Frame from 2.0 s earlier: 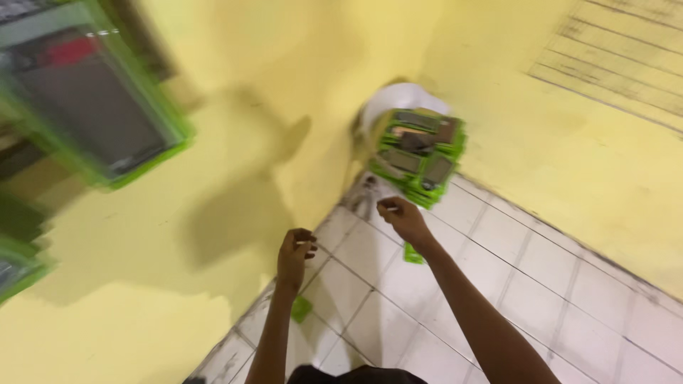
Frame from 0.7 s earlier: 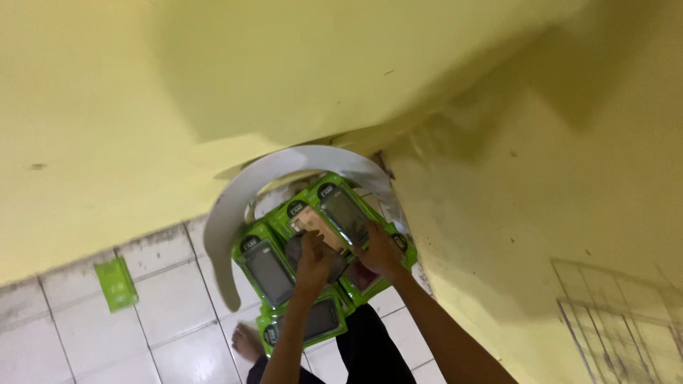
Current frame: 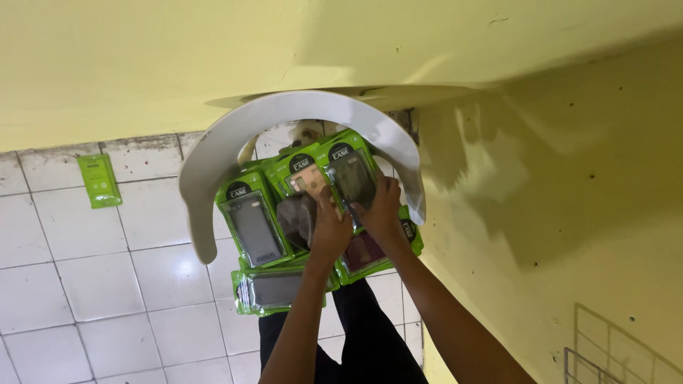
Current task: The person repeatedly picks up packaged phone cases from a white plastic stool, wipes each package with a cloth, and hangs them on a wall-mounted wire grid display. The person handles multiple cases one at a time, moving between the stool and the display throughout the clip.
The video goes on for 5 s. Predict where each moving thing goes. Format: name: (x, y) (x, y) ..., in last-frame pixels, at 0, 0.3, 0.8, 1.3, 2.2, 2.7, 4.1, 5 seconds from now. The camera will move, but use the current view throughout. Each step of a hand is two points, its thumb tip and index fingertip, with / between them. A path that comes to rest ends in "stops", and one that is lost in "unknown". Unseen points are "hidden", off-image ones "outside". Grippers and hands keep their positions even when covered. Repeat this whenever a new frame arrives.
packaged dark olive phone case: (352, 177) (350, 180) (284, 269) (239, 320) (108, 380) outside (172, 352) (262, 317)
grey-brown wiping cloth: (298, 219) (298, 219) (318, 224) (310, 219) outside outside outside (313, 229)
left hand: (348, 213)/(327, 185) (345, 213)/(322, 188) (268, 272)/(262, 257) (212, 339)/(218, 310) outside outside outside (218, 329)/(232, 299)
right hand: (354, 206)/(378, 169) (352, 210)/(380, 168) (325, 248)/(334, 223) (309, 238)/(319, 230) outside outside outside (319, 234)/(325, 217)

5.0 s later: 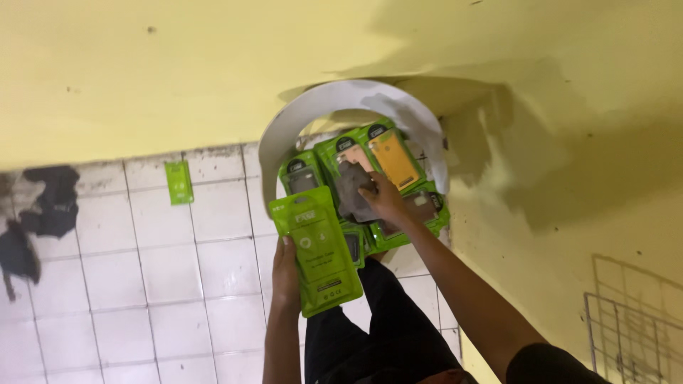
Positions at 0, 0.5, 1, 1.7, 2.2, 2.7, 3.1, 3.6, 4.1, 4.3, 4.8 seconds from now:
packaged dark olive phone case: (315, 252) (296, 261) (215, 335) outside outside outside hidden hidden hidden hidden hidden
left hand: (286, 238)/(294, 226) (269, 255)/(277, 245) (207, 302)/(227, 280) outside outside outside outside outside outside outside (62, 348)/(89, 331)
right hand: (361, 190)/(366, 178) (362, 191)/(368, 172) (251, 291)/(252, 273) outside outside outside outside outside outside outside outside

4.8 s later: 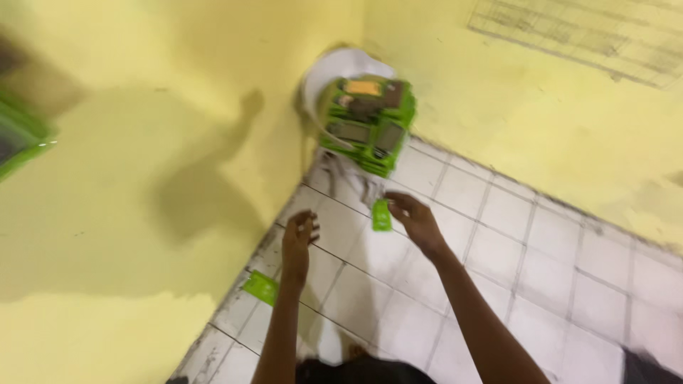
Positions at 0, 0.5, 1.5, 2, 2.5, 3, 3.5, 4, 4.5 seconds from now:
grey-brown wiping cloth: (365, 107) (365, 107) (362, 107) (371, 98) (431, 77) (443, 59) (402, 8) (430, 38) (429, 5)
packaged smoky black phone case: (388, 141) (388, 141) (388, 141) (383, 140) (381, 148) (375, 128) (424, 90) (399, 77) (430, 79)
left hand: (307, 221)/(311, 214) (370, 148)/(367, 144) (365, 117)/(359, 119) (394, 123)/(372, 112) (391, 139)/(379, 125) (385, 115)/(372, 111) (402, 60)/(402, 51) (384, 60)/(391, 41) (433, 60)/(420, 64)
right hand: (390, 206)/(386, 194) (443, 142)/(441, 133) (372, 106)/(370, 98) (377, 93)/(375, 96) (432, 71)/(426, 77) (446, 48)/(435, 54) (415, 28)/(394, 6) (453, 56)/(428, 40) (430, 20)/(420, 19)

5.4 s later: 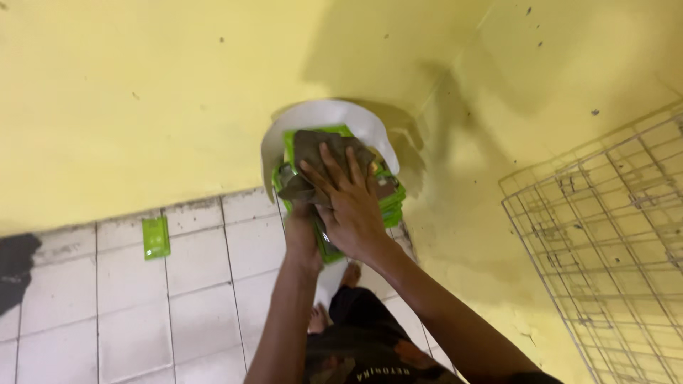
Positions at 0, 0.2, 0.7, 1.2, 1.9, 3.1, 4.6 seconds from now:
grey-brown wiping cloth: (323, 165) (309, 204) (357, 221) (351, 201) (346, 197) hidden hidden
packaged smoky black phone case: (318, 192) (303, 189) (281, 175) (314, 214) (298, 219) outside outside
left hand: (303, 192)/(323, 175) (277, 185)/(308, 169) (259, 179)/(276, 167) (293, 209)/(302, 213) (275, 214)/(281, 219) outside unknown
right hand: (320, 207)/(303, 166) (310, 243)/(292, 205) (352, 230)/(346, 211) (349, 196)/(357, 193) (345, 209)/(352, 193) outside outside

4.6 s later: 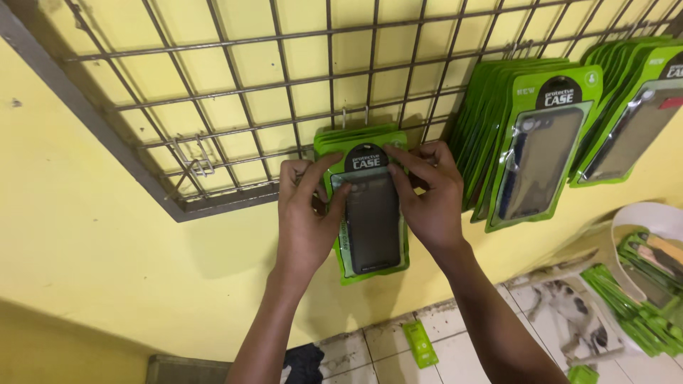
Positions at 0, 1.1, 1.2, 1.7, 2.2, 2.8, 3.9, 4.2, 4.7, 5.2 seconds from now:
left hand: (346, 189)/(339, 156) (576, 369)/(580, 365) (588, 361)/(592, 363) outside outside outside outside outside outside outside
right hand: (392, 167)/(387, 142) outside outside outside outside outside outside outside outside outside

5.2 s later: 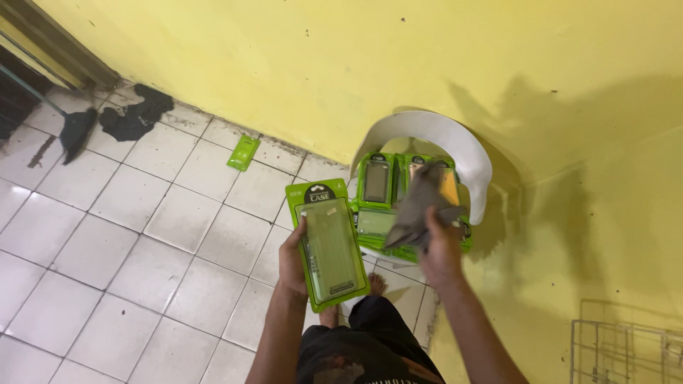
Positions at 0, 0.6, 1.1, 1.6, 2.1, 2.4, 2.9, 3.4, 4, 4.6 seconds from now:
grey-brown wiping cloth: (420, 209) (323, 213) (396, 228) (364, 220) (443, 178) (370, 180) (358, 231) (434, 213) (412, 200) (402, 188)
packaged pale green phone case: (328, 245) (322, 206) (307, 195) (339, 236) (350, 240) (376, 247) (351, 192) (358, 225) (374, 229) (349, 227)
left hand: (303, 219)/(335, 214) (295, 189)/(331, 176) (266, 168)/(277, 157) (314, 210)/(353, 207) (336, 239)/(353, 223) (350, 215)/(378, 202) (322, 172)/(367, 162) (348, 204)/(362, 206) (368, 216)/(372, 217) (339, 214)/(346, 214)
right hand: (437, 214)/(424, 209) (324, 233)/(313, 201) (406, 221)/(396, 225) (366, 240)/(361, 206) (451, 178)/(437, 177) (376, 210)/(363, 171) (363, 278)/(350, 229) (441, 212)/(451, 220) (414, 213)/(418, 198) (386, 212)/(392, 202)

